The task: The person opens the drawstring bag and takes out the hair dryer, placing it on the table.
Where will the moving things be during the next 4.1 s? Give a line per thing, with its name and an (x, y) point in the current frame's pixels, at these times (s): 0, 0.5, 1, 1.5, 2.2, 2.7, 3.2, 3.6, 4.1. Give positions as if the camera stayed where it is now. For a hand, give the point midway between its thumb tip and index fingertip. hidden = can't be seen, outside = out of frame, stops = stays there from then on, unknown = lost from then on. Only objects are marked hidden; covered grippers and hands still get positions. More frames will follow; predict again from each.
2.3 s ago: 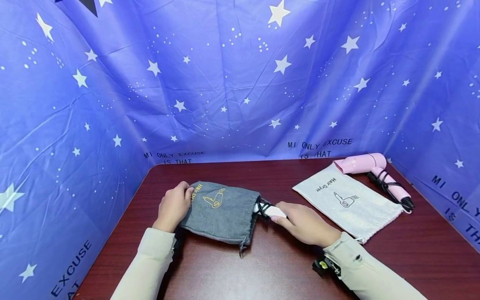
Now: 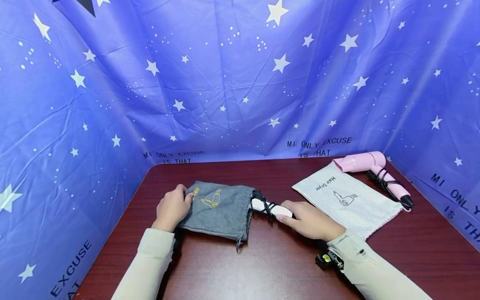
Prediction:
gray drawstring bag: (217, 211) (217, 210) (216, 208) (219, 206) (217, 202) (218, 200) (218, 198) stops
left hand: (194, 195) (210, 209) (208, 228) (207, 220) (206, 217) (201, 212) stops
right hand: (284, 216) (284, 226) (285, 227) (282, 232) (284, 226) stops

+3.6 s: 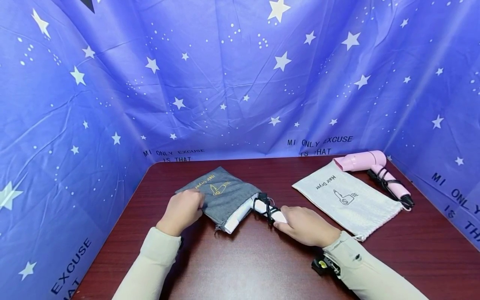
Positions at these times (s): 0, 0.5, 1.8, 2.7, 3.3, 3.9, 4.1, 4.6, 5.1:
gray drawstring bag: (217, 196) (216, 194) (217, 196) (217, 200) (216, 206) (215, 205) stops
left hand: (200, 210) (199, 209) (210, 200) (203, 203) (203, 216) (204, 186) (203, 185) (202, 175) (200, 176)

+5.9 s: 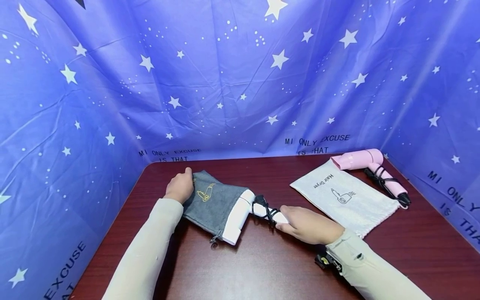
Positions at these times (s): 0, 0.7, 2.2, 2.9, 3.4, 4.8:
gray drawstring bag: (207, 202) (205, 201) (205, 203) (206, 203) (208, 204) (215, 207)
white hair dryer with black cord: (254, 208) (256, 208) (266, 193) (271, 180) (274, 173) (275, 169)
left hand: (194, 177) (191, 177) (198, 183) (202, 194) (204, 198) (214, 202)
right hand: (287, 225) (289, 225) (296, 215) (297, 202) (297, 196) (295, 188)

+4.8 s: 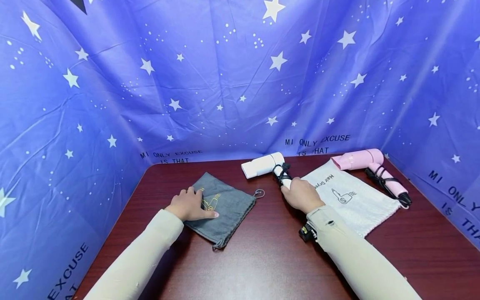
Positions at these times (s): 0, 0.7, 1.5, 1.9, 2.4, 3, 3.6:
gray drawstring bag: (215, 208) (224, 211) (230, 214) (233, 216) (238, 217) (246, 217) (253, 217)
left hand: (215, 203) (224, 205) (235, 207) (237, 208) (242, 210) (251, 209) (258, 207)
right hand: (296, 189) (287, 184) (265, 210) (266, 216) (271, 217) (280, 217) (287, 216)

